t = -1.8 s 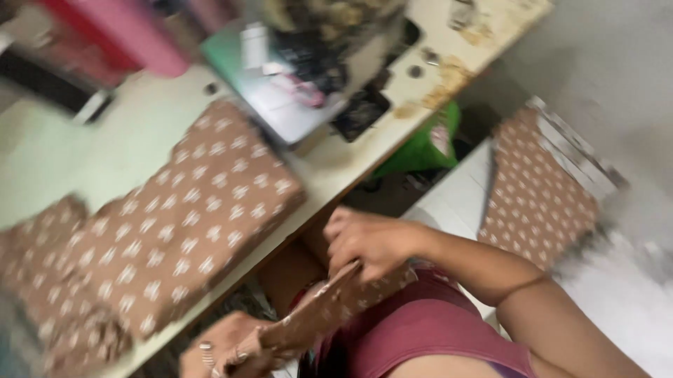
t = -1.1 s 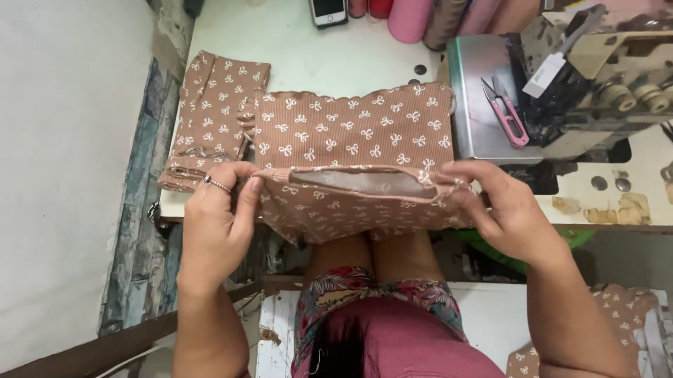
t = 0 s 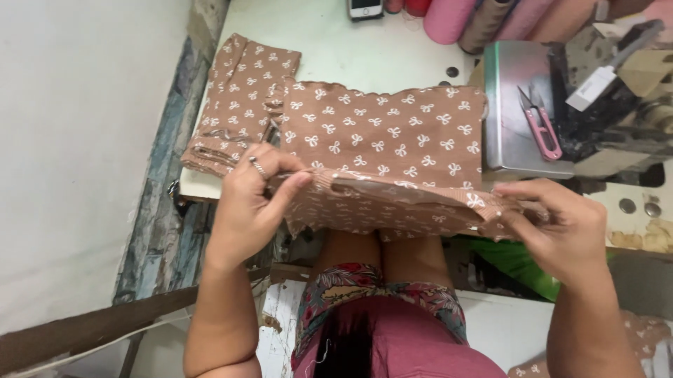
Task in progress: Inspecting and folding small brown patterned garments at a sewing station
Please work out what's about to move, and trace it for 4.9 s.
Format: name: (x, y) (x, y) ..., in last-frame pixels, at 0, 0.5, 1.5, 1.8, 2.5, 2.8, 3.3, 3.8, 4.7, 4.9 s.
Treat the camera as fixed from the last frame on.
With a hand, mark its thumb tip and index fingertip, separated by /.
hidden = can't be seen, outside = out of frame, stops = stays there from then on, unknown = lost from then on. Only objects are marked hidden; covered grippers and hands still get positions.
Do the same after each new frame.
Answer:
brown bow-print shirt: (397, 210) (390, 207) (374, 212) (372, 172) (373, 151) (375, 154) (372, 142) (374, 150) (379, 160) (376, 160)
left hand: (307, 174)/(303, 177) (286, 169)/(287, 178) (254, 169)/(244, 175) (308, 85)/(307, 88) (320, 86)/(319, 88) (316, 87)/(317, 85) (288, 139)/(271, 147) (284, 149)/(276, 154) (282, 198)/(273, 196) (297, 209)/(288, 205)
right hand: (501, 207)/(498, 190) (500, 211)/(488, 188) (516, 157)/(524, 143) (436, 90)/(449, 89) (433, 86)/(439, 85) (432, 86)/(442, 81) (466, 165)/(479, 168) (478, 166)/(485, 175) (474, 214)/(496, 199) (461, 217)/(487, 209)

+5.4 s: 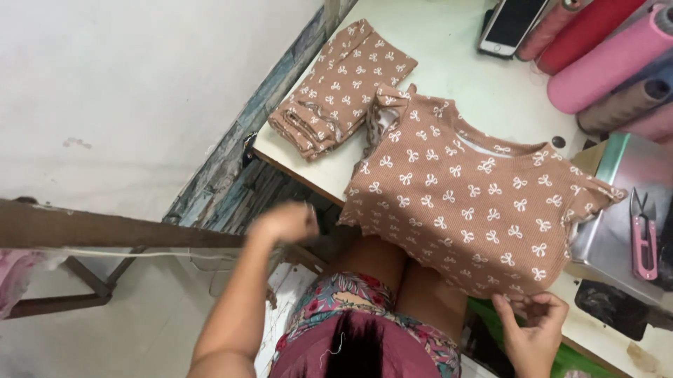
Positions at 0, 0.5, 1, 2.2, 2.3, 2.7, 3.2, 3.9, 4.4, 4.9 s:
brown bow-print shorts: (342, 86) (338, 81) (342, 78) (387, 341) (404, 337) (477, 307) (484, 303) (422, 303) (463, 325) (447, 304)
left hand: (317, 224)/(311, 228) (376, 41)/(390, 39) (397, 58)/(400, 51) (412, 364)/(394, 331) (427, 356)/(404, 325) (429, 296)/(435, 267) (427, 269)/(439, 247) (433, 332)/(448, 278) outside/(511, 330) (462, 350)/(500, 295)
right hand: (501, 299)/(537, 301) (517, 300)/(544, 299) (521, 301)/(546, 296) (439, 355)/(463, 351) (441, 359)/(466, 322) (553, 332)/(558, 328) (569, 325)/(588, 322) (378, 356)/(384, 344) outside/(403, 367) (462, 344)/(464, 345)

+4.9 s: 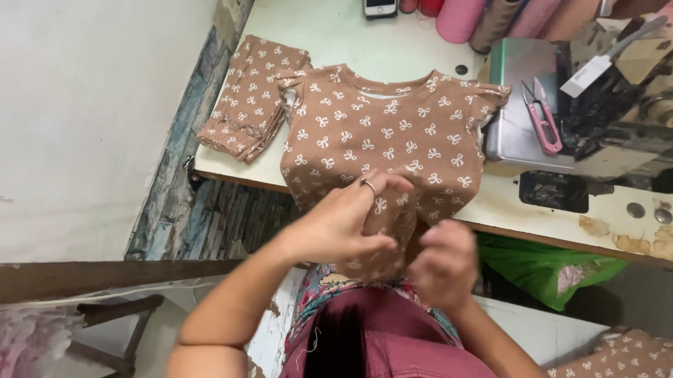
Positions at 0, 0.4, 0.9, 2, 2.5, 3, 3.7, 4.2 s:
brown bow-print shirt: (384, 142) (384, 142) (384, 142) (384, 142) (384, 142) (384, 160) (376, 204) (377, 124)
brown bow-print shorts: (387, 226) (438, 261) (350, 203) (391, 136) (390, 137) (389, 136) (389, 136) hidden
left hand: (394, 250)/(409, 192) (380, 278)/(498, 268) (305, 182)/(321, 105) (329, 146)/(327, 75) (313, 165)/(307, 105) (304, 200)/(299, 190) (255, 281)/(257, 231) (298, 71)/(298, 57)
right hand: (419, 259)/(421, 258) (418, 219)/(417, 156) (501, 227)/(416, 201) (470, 146)/(493, 96) (480, 160)/(508, 146) (459, 224)/(465, 234) (513, 305)/(510, 307) (495, 93)/(486, 75)

